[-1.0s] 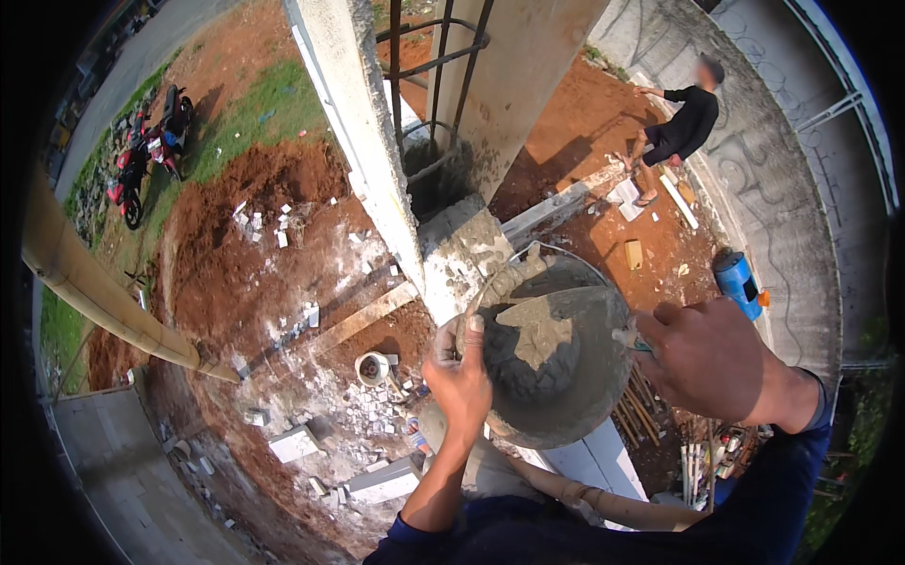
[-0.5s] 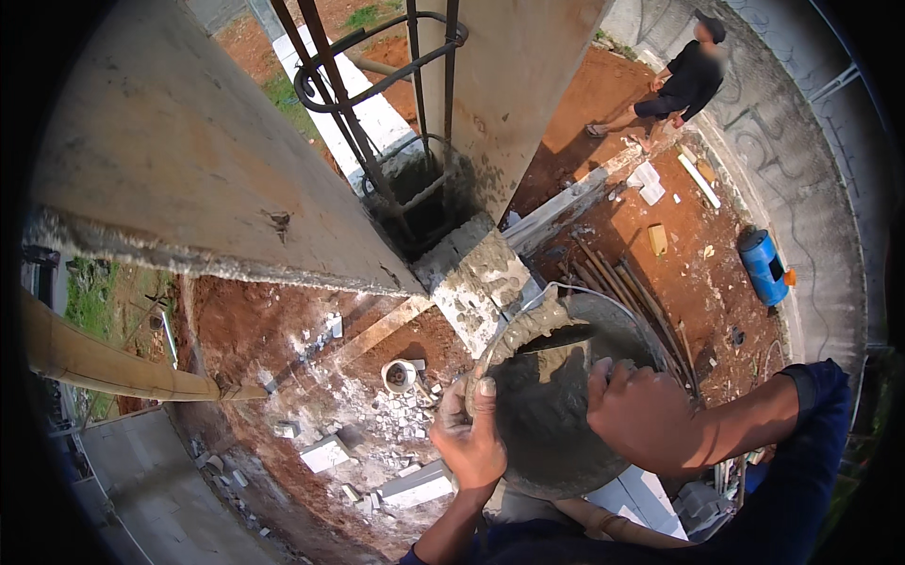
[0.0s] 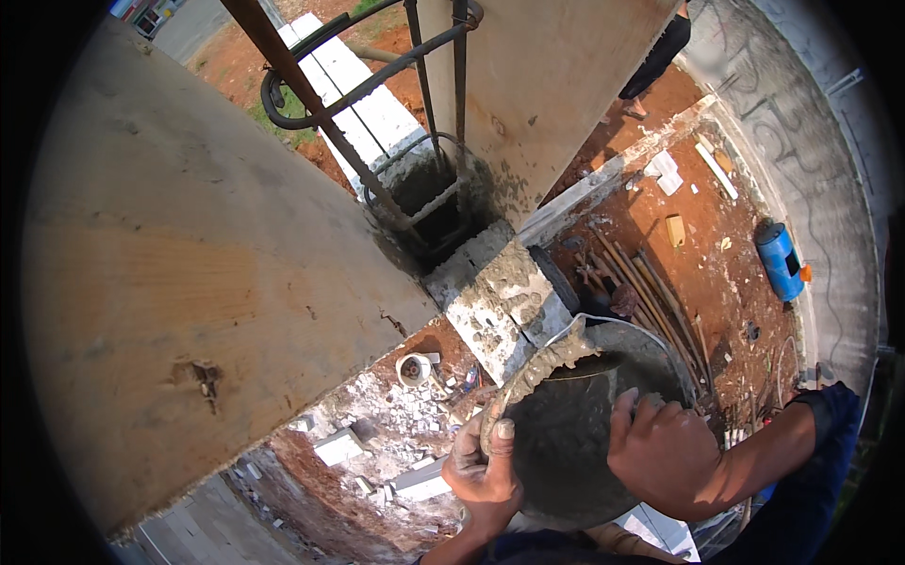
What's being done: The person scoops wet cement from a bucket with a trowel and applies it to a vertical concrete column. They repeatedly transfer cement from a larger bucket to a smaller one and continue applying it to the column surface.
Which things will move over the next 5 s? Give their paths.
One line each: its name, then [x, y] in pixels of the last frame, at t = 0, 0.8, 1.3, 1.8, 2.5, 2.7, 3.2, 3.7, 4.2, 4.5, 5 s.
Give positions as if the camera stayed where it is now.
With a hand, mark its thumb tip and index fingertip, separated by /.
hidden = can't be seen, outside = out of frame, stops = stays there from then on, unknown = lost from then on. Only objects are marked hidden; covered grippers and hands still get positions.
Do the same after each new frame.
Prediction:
cement bucket: [588, 421] [605, 435] [465, 556] [449, 549] [498, 479] [478, 492] [414, 518] [381, 526] [401, 530] [398, 527] [405, 533]
trowel with green handle: [587, 373] [614, 394] [498, 510] [460, 538] [521, 497] [517, 317] [557, 350] [460, 250] [496, 240] [484, 262] [443, 496]
left hand: [502, 423]/[500, 412] [546, 436]/[553, 394] [434, 561]/[411, 532] [423, 562]/[395, 535] [453, 496]/[443, 486] [438, 513]/[427, 495] [391, 548]/[380, 531] [367, 557]/[356, 541] [383, 557]/[375, 548] [383, 552]/[378, 549] [392, 548]/[366, 527]
right hand: [644, 437]/[642, 399] [663, 409]/[666, 399] [516, 533]/[520, 514] outside/[495, 530] [555, 512]/[556, 512] [520, 344]/[517, 352] [508, 356]/[508, 365] [439, 270]/[436, 278] [465, 273]/[466, 282] [477, 264]/[481, 269] [490, 520]/[488, 506]

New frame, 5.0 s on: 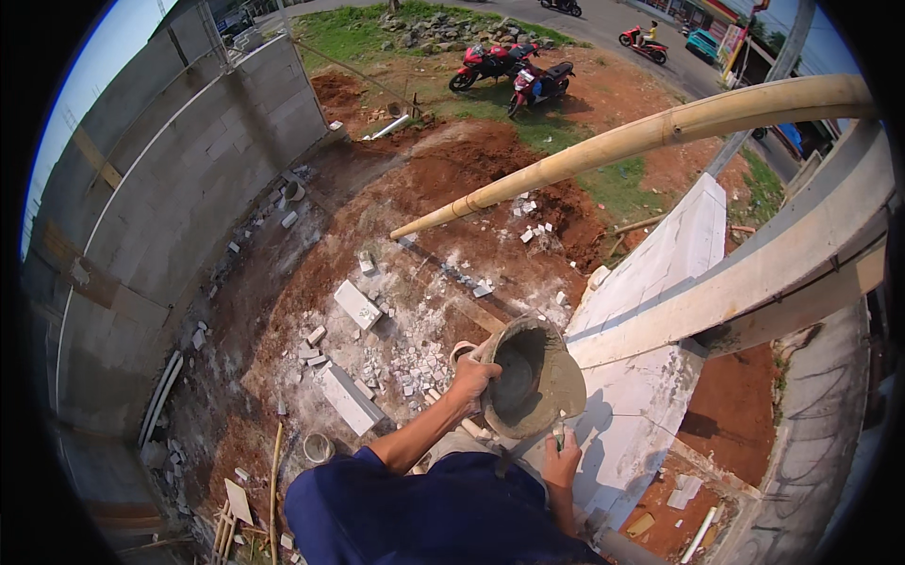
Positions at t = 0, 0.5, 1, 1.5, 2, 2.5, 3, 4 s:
cement bucket: [527, 377] [552, 385] [588, 379] [616, 402] [608, 405] [576, 393] [609, 382] [612, 392]
trowel with green handle: [563, 393] [550, 400] [566, 389] [637, 410] [725, 345] [662, 381] [580, 388] [609, 400]
left hand: [500, 373]/[504, 346] [535, 380]/[553, 349] [550, 382]/[568, 343] [585, 388]/[597, 370] [579, 386]/[584, 381] [549, 386]/[563, 359] [576, 373]/[601, 342] [578, 378]/[594, 357]
right hand: [554, 435]/[561, 428] [536, 422]/[541, 418] [561, 420]/[558, 422] [627, 444]/[621, 446] [706, 349]/[701, 356] [634, 416]/[634, 415] [576, 421]/[588, 412] [600, 435]/[593, 433]

